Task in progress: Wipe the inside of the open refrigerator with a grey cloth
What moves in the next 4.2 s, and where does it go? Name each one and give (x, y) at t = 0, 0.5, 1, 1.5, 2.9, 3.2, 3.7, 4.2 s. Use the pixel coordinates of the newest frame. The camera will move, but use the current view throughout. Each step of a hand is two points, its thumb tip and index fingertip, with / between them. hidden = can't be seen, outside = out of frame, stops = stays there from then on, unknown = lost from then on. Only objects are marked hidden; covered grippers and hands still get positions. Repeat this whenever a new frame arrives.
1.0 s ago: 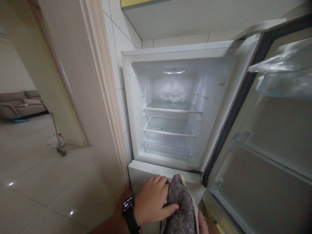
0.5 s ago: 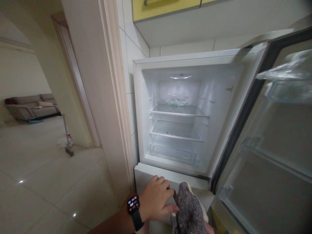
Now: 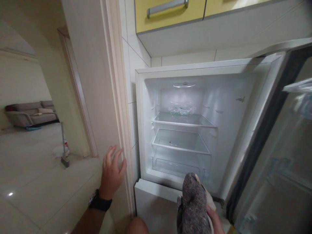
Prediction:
grey and cream cloth: (176, 185) (169, 167) (152, 137) (152, 95) (159, 104) (157, 107) (150, 115) (151, 104)
left hand: (124, 160)/(123, 150) (110, 140)/(100, 131) stops

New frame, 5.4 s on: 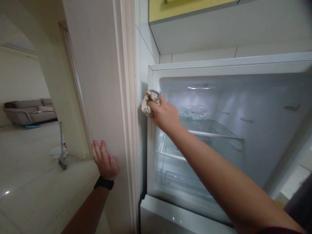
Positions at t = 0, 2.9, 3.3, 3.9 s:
grey and cream cloth: (150, 103) (232, 192) (237, 233) (184, 205)
right hand: (150, 110)/(150, 103) (236, 188)/(229, 169) (235, 226)/(234, 213) (181, 202)/(177, 196)

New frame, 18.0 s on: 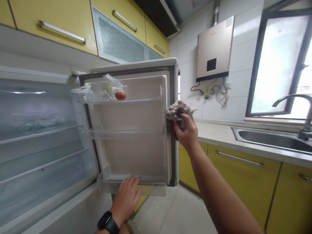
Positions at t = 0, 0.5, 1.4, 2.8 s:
grey and cream cloth: (178, 115) (172, 60) (173, 133) (174, 148)
left hand: (139, 189)/(141, 178) (134, 193)/(139, 181) (132, 196)/(139, 183) (131, 197)/(138, 184)
right hand: (177, 122)/(180, 115) (167, 69)/(171, 56) (172, 139)/(170, 130) (171, 150)/(171, 143)

